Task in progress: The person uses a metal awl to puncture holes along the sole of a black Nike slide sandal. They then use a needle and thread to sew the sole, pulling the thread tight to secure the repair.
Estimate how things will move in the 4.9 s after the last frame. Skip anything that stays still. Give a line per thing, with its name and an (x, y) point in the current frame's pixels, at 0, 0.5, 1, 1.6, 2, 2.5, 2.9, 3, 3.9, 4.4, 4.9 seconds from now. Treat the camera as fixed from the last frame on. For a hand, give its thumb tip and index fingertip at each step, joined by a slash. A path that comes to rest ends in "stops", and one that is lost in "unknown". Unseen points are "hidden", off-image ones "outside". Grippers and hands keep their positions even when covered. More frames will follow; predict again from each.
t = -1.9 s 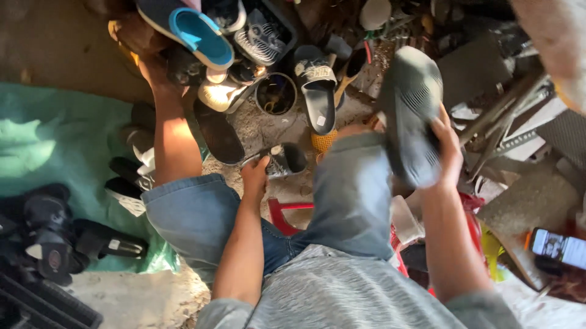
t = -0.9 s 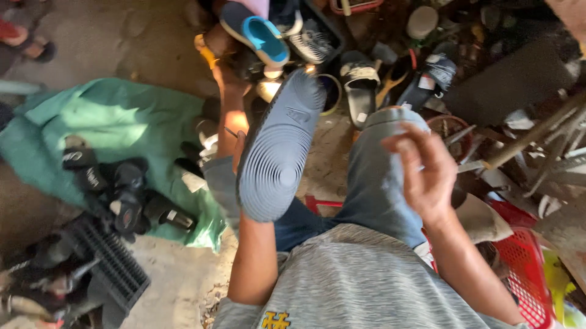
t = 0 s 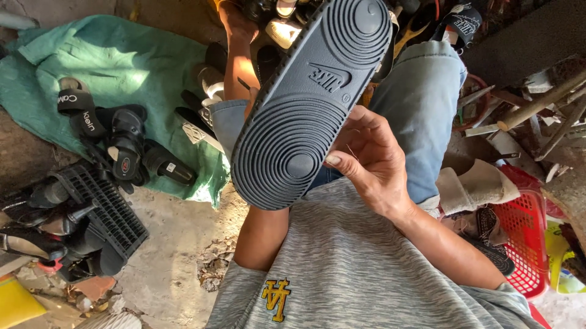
black Nike slide sandal with white charm: (311, 102) (340, 98) (360, 101) (368, 71) (390, 45) (352, 46) (341, 45) (338, 42) (431, 65) (432, 71) (439, 68)
metal grooving tool with short dark handle: (245, 86) (262, 89) (290, 128) (297, 127) (313, 135) (272, 120) (260, 122) (259, 119) (358, 107) (411, 124) (410, 127)
left hand: (265, 85)/(286, 84) (263, 95)/(299, 104) (329, 122)/(316, 120) (328, 111)/(319, 82) (352, 135)/(332, 82) (302, 108)/(285, 72) (284, 112)/(270, 80) (285, 109)/(275, 75) (377, 108)/(367, 80) (394, 151)/(408, 129) (391, 153)/(407, 135)
right hand: (332, 156)/(348, 116) (360, 158)/(369, 102) (383, 134)/(352, 106) (373, 153)/(371, 81) (347, 138)/(418, 79) (363, 143)/(403, 91) (359, 143)/(390, 93) (360, 144)/(390, 92) (373, 130)/(371, 139) (377, 113)/(377, 111) (380, 101)/(368, 128)

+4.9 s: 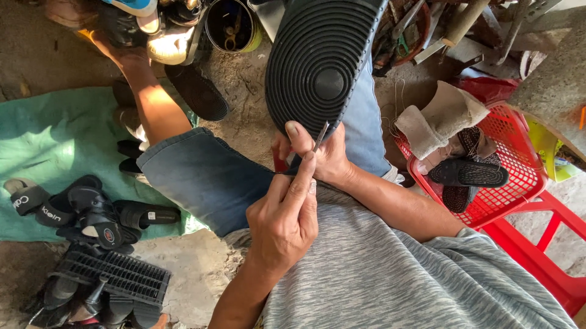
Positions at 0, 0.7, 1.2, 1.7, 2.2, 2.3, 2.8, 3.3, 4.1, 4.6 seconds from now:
black Nike slide sandal with white charm: (325, 55) (324, 55) (323, 47) (320, 46) (329, 42) (330, 40) (330, 37) (319, 38) (310, 35) (303, 30)
metal grooving tool with short dark handle: (316, 146) (320, 147) (324, 128) (334, 100) (335, 127) (336, 127) (339, 108) (343, 83) (340, 80) (345, 43)
left hand: (308, 183)/(315, 159) (312, 182)/(313, 162) (310, 166)/(318, 142) (333, 138)/(329, 118) (323, 170)/(328, 142) (323, 172)/(327, 144) (328, 151)/(334, 123) (332, 129)/(339, 97) (337, 114)/(336, 97) (341, 93)/(339, 60)
right hand: (276, 125)/(282, 153) (293, 122)/(293, 156) (294, 115)/(297, 155) (301, 128)/(319, 146) (307, 118)/(294, 153) (307, 117)/(293, 155) (306, 113)/(297, 144) (285, 152)/(269, 136) (287, 147)/(273, 142) (304, 141)/(296, 138)

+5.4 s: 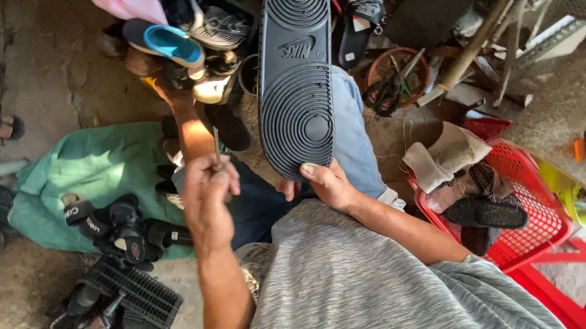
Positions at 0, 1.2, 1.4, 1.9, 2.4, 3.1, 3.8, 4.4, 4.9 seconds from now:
black Nike slide sandal with white charm: (296, 73) (281, 139) (286, 153) (297, 143) (271, 137) (245, 144) (243, 145) (248, 145) (243, 149)
metal grooving tool with short dark handle: (218, 155) (252, 245) (253, 255) (187, 249) (205, 238) (223, 203) (227, 224) (226, 213) (233, 211)
left hand: (223, 174)/(227, 156) (271, 231)/(250, 210) (275, 245)/(257, 229) (205, 260)/(191, 243) (208, 249)/(197, 232) (224, 231)/(219, 214) (230, 241)/(225, 225) (234, 236)/(222, 226) (240, 233)/(230, 223)
right hand: (304, 170)/(288, 189) (307, 144)/(275, 141) (294, 164)/(283, 171) (297, 149)/(296, 151) (268, 148)/(277, 145) (241, 147)/(253, 145) (241, 149)/(249, 145) (248, 148)/(254, 132) (243, 150)/(248, 135)

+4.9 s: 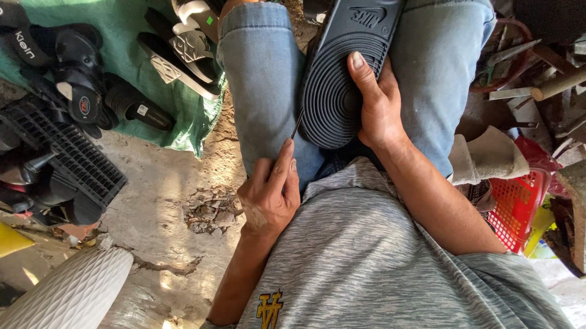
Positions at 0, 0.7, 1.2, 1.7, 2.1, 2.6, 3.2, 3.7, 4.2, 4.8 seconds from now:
black Nike slide sandal with white charm: (348, 55) (345, 57) (341, 60) (340, 60) (343, 55) (350, 51) (351, 49) (351, 50) (372, 32) (421, 30)
metal grooving tool with short dark handle: (296, 130) (292, 118) (294, 110) (295, 106) (301, 97) (301, 100) (310, 66) (316, 43) (250, 120) (265, 125)
left hand: (292, 161)/(289, 144) (291, 147)/(289, 130) (294, 141)/(289, 123) (294, 136)/(292, 118) (301, 133)/(296, 113) (295, 135)/(295, 113) (306, 103)/(307, 81) (312, 86)/(312, 57) (247, 138)/(248, 110) (284, 139)/(273, 114)
right hand: (359, 57)/(358, 38) (354, 53)/(349, 36) (355, 49)/(348, 35) (354, 48)/(348, 35) (357, 51)/(352, 32) (361, 53)/(355, 36) (358, 49)/(354, 33) (355, 52)/(351, 34) (394, 45)/(368, 41) (438, 62)/(401, 44)

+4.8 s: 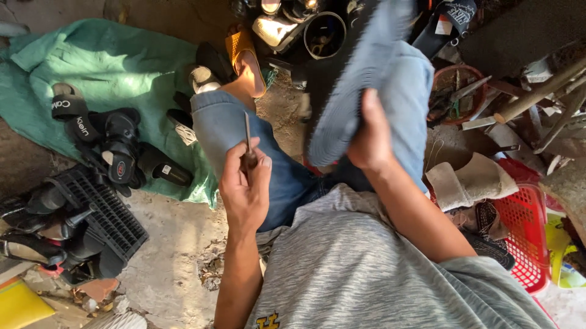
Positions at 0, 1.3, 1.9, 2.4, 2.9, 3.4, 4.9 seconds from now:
black Nike slide sandal with white charm: (357, 73) (498, 55) (455, 59) (449, 50) (450, 45) (470, 53) (326, 84)
metal awl with wooden handle: hidden hidden outside outside outside outside (181, 79)
left hand: (265, 158)/(256, 141) (325, 54)/(321, 47) (328, 41)/(325, 46) (313, 31)/(311, 30) (324, 26)/(318, 14) outside (210, 89)/(235, 46)
right hand: (373, 92)/(348, 85) (461, 100)/(499, 72) (438, 85)/(471, 62) (429, 82)/(471, 53) (429, 76)/(467, 52) (452, 80)/(482, 59) (361, 126)/(401, 51)

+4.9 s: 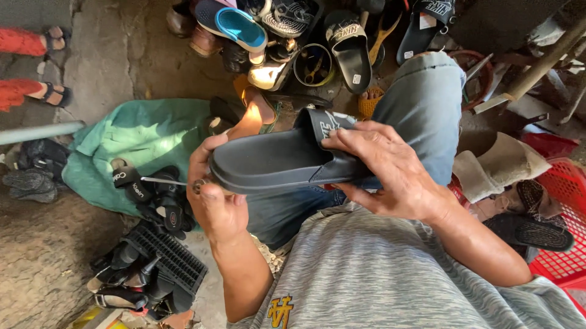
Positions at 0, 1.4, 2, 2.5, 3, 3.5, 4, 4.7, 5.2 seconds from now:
black Nike slide sandal with white charm: (293, 157) (333, 108) (337, 133) (364, 126) (383, 128) (430, 195) (444, 183) stops
metal awl with wooden handle: (188, 185) (256, 157) (239, 169) (244, 168) (282, 125) outside outside outside outside
left hand: (206, 190)/(223, 140) (276, 160)/(284, 146) (268, 173)/(273, 151) (272, 174)/(277, 154) (285, 146)/(297, 135) outside outside outside outside
right hand: (333, 180)/(339, 127) (321, 162)/(394, 75) (381, 131)/(351, 137) (393, 96)/(366, 118) (412, 118)/(380, 111) (421, 189)/(428, 179) outside outside outside

